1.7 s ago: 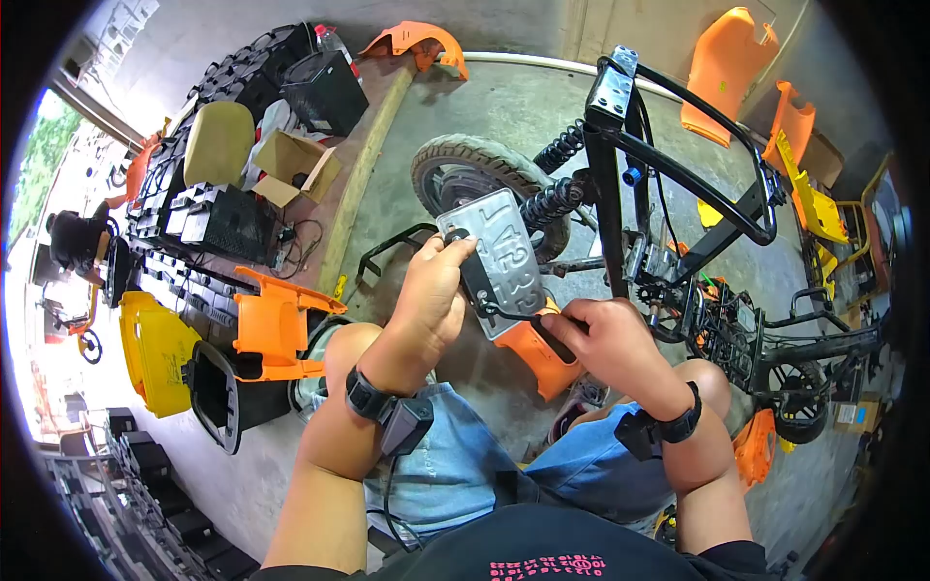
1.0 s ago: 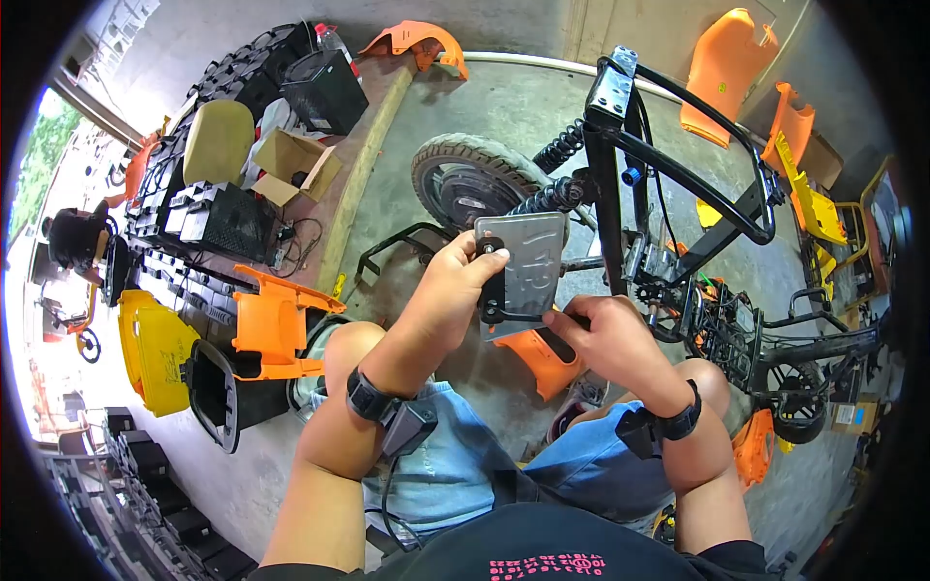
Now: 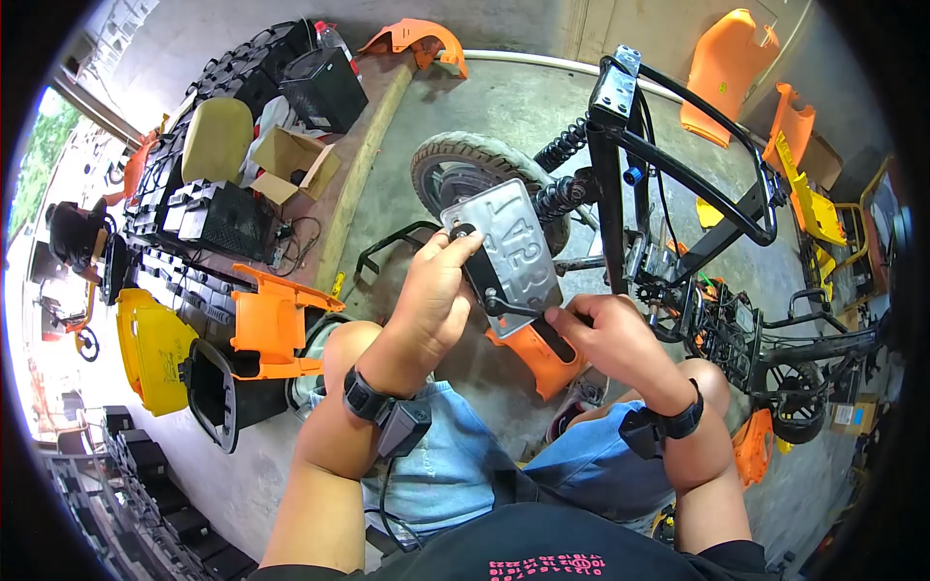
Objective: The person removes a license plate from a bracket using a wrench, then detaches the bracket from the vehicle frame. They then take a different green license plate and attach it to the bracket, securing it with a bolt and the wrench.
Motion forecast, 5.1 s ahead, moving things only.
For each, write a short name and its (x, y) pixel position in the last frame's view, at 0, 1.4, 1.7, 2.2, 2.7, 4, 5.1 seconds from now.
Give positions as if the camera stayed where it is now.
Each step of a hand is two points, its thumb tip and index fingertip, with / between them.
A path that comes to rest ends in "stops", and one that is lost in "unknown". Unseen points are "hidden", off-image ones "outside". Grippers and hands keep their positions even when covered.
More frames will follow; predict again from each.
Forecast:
metal license plate with black bracket: (501, 257) (526, 282) (538, 298) (534, 319) (490, 249) (534, 273) (480, 234)
dark offset ring wrench: (543, 314) (534, 329) (532, 335) (532, 349) (536, 313) (536, 319) (531, 308)
left hand: (474, 231)/(482, 218) (524, 259)/(527, 263) (539, 292)/(535, 292) (543, 329)/(541, 321) (463, 215)/(480, 218) (526, 249)/(531, 247) (434, 207)/(460, 202)
right hand: (553, 315)/(572, 328) (542, 338)/(564, 335) (541, 343)/(565, 344) (537, 362)/(558, 354) (545, 322)/(559, 322) (544, 329)/(557, 319) (542, 316)/(556, 320)

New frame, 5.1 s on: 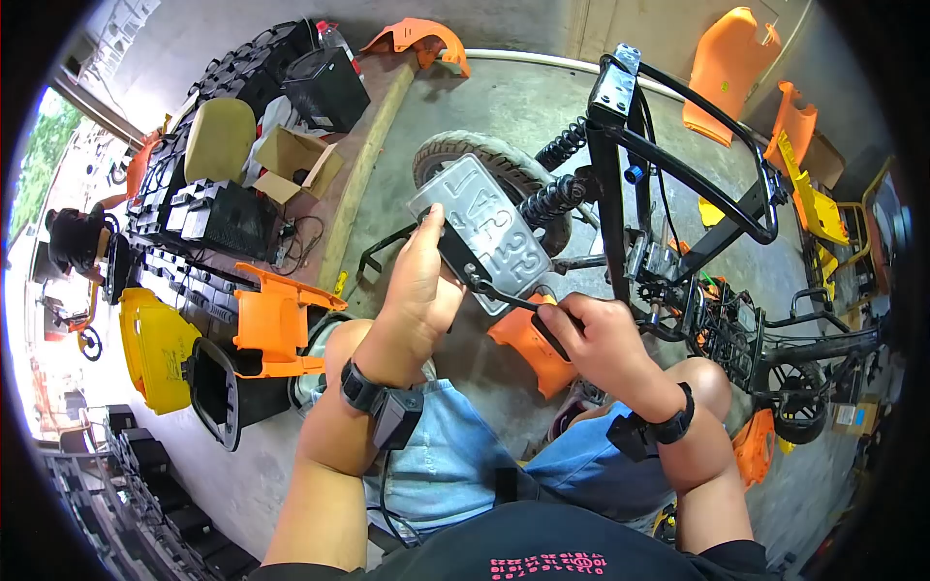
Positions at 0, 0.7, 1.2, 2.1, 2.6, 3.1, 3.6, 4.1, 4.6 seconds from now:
metal license plate with black bracket: (481, 232) (519, 258) (530, 281) (495, 234) (522, 256) (541, 291) (488, 245) (490, 233) (505, 244)
dark offset ring wrench: (532, 306) (536, 315) (532, 336) (537, 305) (538, 312) (530, 329) (534, 310) (536, 303) (543, 302)
left hand: (435, 206)/(461, 201) (501, 230)/(513, 229) (532, 259)/(534, 260) (451, 205)/(480, 201) (499, 228)/(516, 225) (537, 293)/(538, 284) (450, 216)/(468, 211) (446, 209)/(474, 204) (474, 216)/(495, 209)
right hand: (542, 315)/(557, 319) (546, 320)/(562, 319) (539, 341)/(554, 335) (546, 310)/(558, 316) (547, 315)/(567, 319) (535, 338)/(554, 337) (546, 319)/(560, 317) (543, 310)/(557, 312) (550, 303)/(565, 315)

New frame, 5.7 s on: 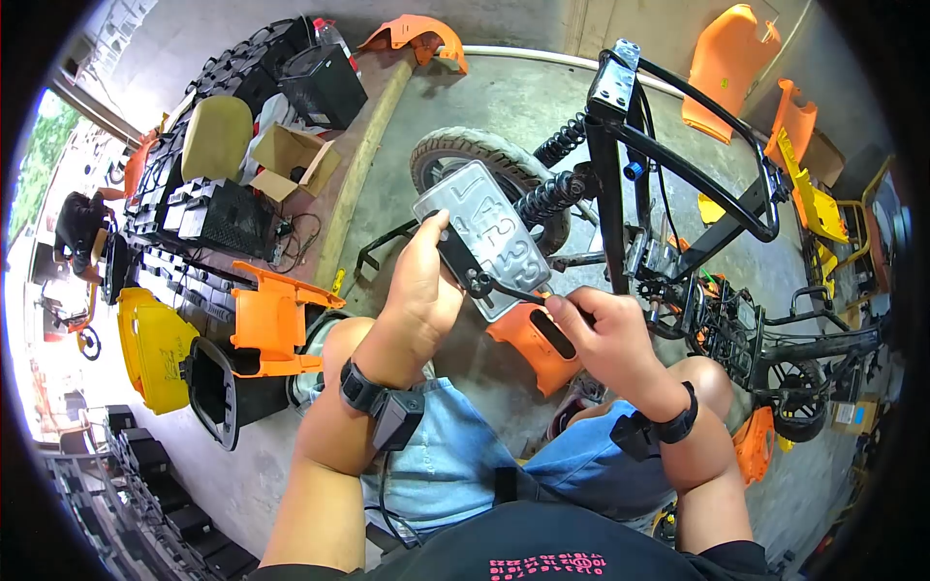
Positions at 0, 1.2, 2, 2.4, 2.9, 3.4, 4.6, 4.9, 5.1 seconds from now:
metal license plate with black bracket: (482, 238) (540, 291) (500, 241) (509, 245) (523, 248) (531, 259) (531, 267) stops
dark offset ring wrench: (538, 299) (530, 331) (612, 256) (605, 271) (548, 326) (549, 323) (554, 301) (551, 316) (554, 295)
small metal nut: hidden hidden (497, 291) (497, 291) (515, 302) (521, 307) stops
left hand: (446, 210)/(468, 205) (539, 287)/(536, 282) (459, 208)/(491, 200) (475, 211)/(508, 204) (499, 229)/(516, 223) (518, 249)/(530, 245) (515, 249)/(527, 249) stops
right hand: (550, 308)/(562, 313) (537, 335)/(559, 332) (634, 287)/(597, 296) (600, 297)/(566, 308) (530, 336)/(530, 306) (534, 331)/(530, 306) (537, 316)/(550, 287) (528, 327)/(541, 298) (544, 309)/(556, 285)

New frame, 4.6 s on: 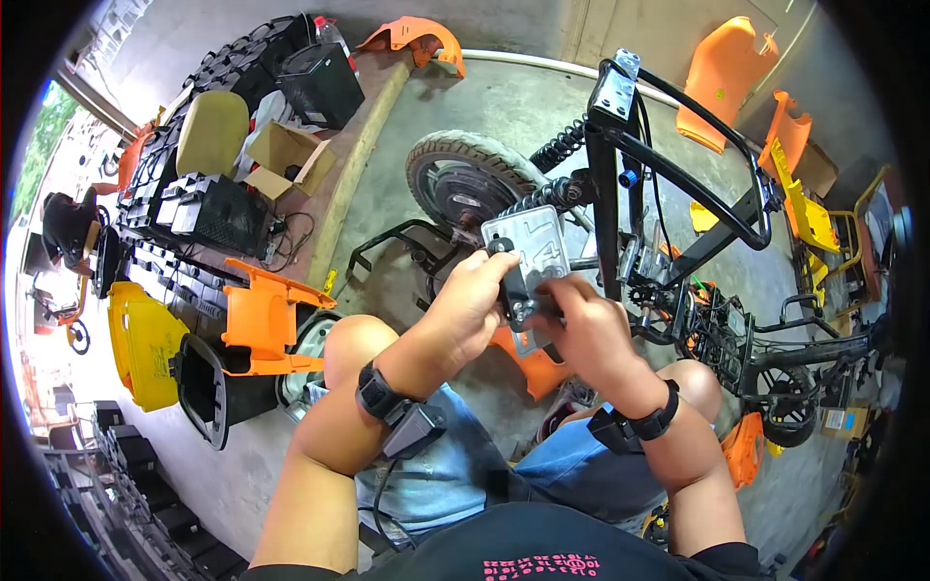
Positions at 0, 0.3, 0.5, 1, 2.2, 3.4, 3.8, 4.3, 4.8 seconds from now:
metal license plate with black bracket: (527, 270) (526, 269) (525, 274) (525, 272) (464, 218) (415, 240) (444, 296) (477, 261) (520, 222)
dark offset ring wrench: (549, 304) (546, 318) (550, 298) (548, 306) hidden (539, 273) (510, 300) (548, 264) (583, 252)
left hand: (512, 252)/(524, 252) (509, 249)/(523, 248) (508, 249)/(523, 250) (511, 252)/(524, 253) (426, 205)/(438, 200) (347, 217)/(390, 205) (383, 259)/(430, 256) (417, 238)/(478, 236) (482, 272)/(481, 251)
right hand: (533, 318)/(546, 290) (524, 329)/(537, 301) (539, 312)/(552, 288) (533, 321)/(544, 294) (512, 355)/(523, 350) (547, 211)/(496, 243) (476, 312)/(483, 331) (520, 261)/(510, 279) (573, 232)/(556, 236)

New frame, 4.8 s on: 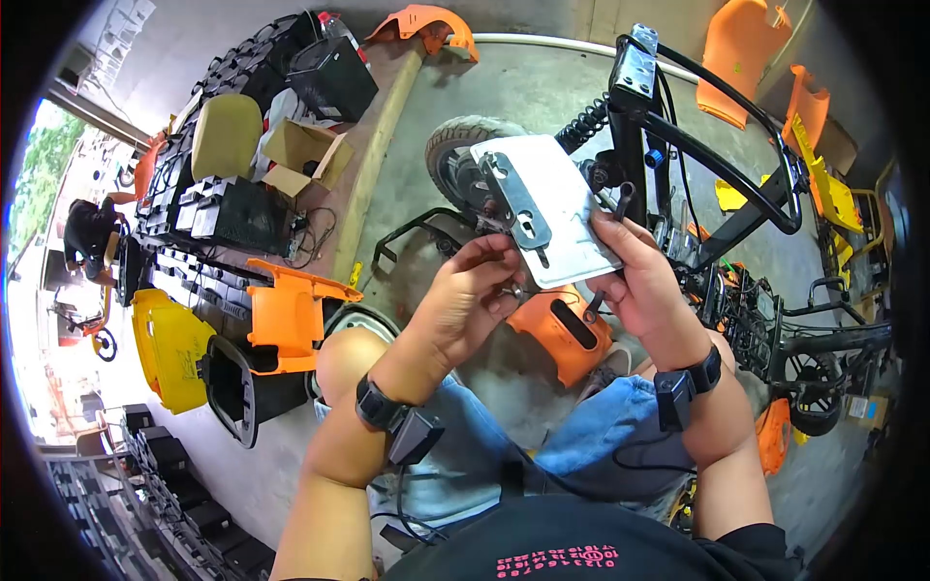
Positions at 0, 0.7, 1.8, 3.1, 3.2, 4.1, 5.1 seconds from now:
metal license plate with black bracket: (546, 211) (545, 242) (515, 240) (546, 240) (535, 251) (523, 299) (520, 313)
dark offset ring wrench: (613, 240) (605, 237) (588, 257) (644, 233) (635, 235) (613, 255) (635, 232)
left hand: (509, 264)/(507, 242) (562, 323)/(554, 316) (466, 237)/(493, 233) (397, 216)/(416, 207) (381, 216)/(404, 206) (350, 215)/(372, 228) (484, 332)/(485, 303)
right hand: (602, 219)/(584, 224) (579, 238)/(570, 257) (557, 257)/(557, 272) (621, 219)/(608, 223) (605, 232)/(593, 236) (586, 262)/(574, 271) (620, 214)/(600, 237)

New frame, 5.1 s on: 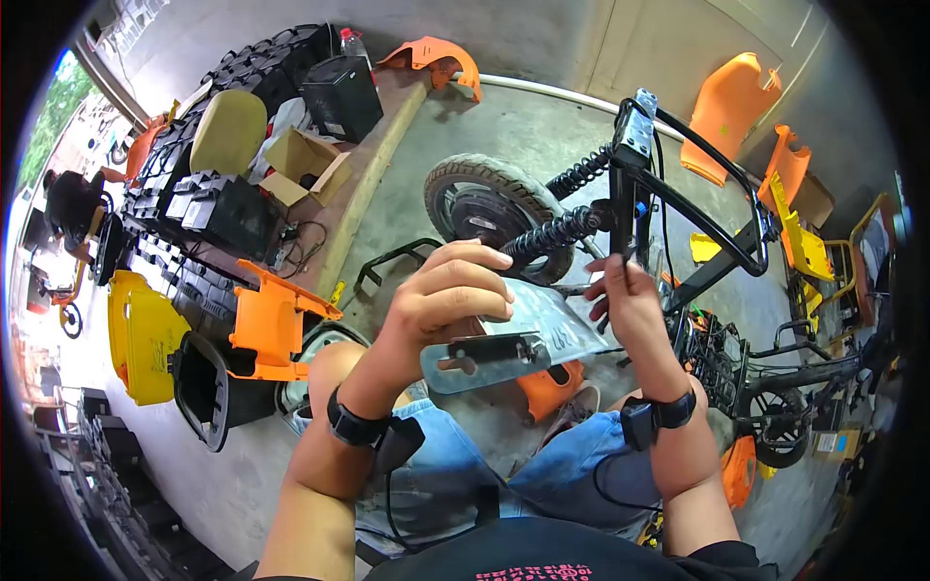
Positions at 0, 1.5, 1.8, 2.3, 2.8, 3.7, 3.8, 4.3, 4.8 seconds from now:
metal license plate with black bracket: (523, 331) (526, 292) (525, 294) (514, 299) (516, 308) (515, 294) (517, 297) (508, 296) (506, 297)
dark offset ring wrench: (622, 270) (574, 280) (576, 281) (584, 270) (545, 309) (555, 299) (588, 283) (604, 271) (547, 304)
left hand: (502, 339)/(507, 314) (480, 293)/(488, 279) (489, 297)/(493, 283) (483, 298)/(489, 283) (488, 313)/(493, 301) (494, 301)/(497, 289) (494, 300)/(497, 288) (482, 298)/(487, 290) (490, 304)/(490, 294)
right hand: (611, 253)/(589, 274) (573, 290)/(553, 296) (572, 281)/(560, 301) (587, 278)/(566, 294) (567, 330)/(575, 335) (574, 318)/(575, 319) (588, 307)/(585, 308) (608, 292)/(605, 301) (561, 327)/(565, 325)

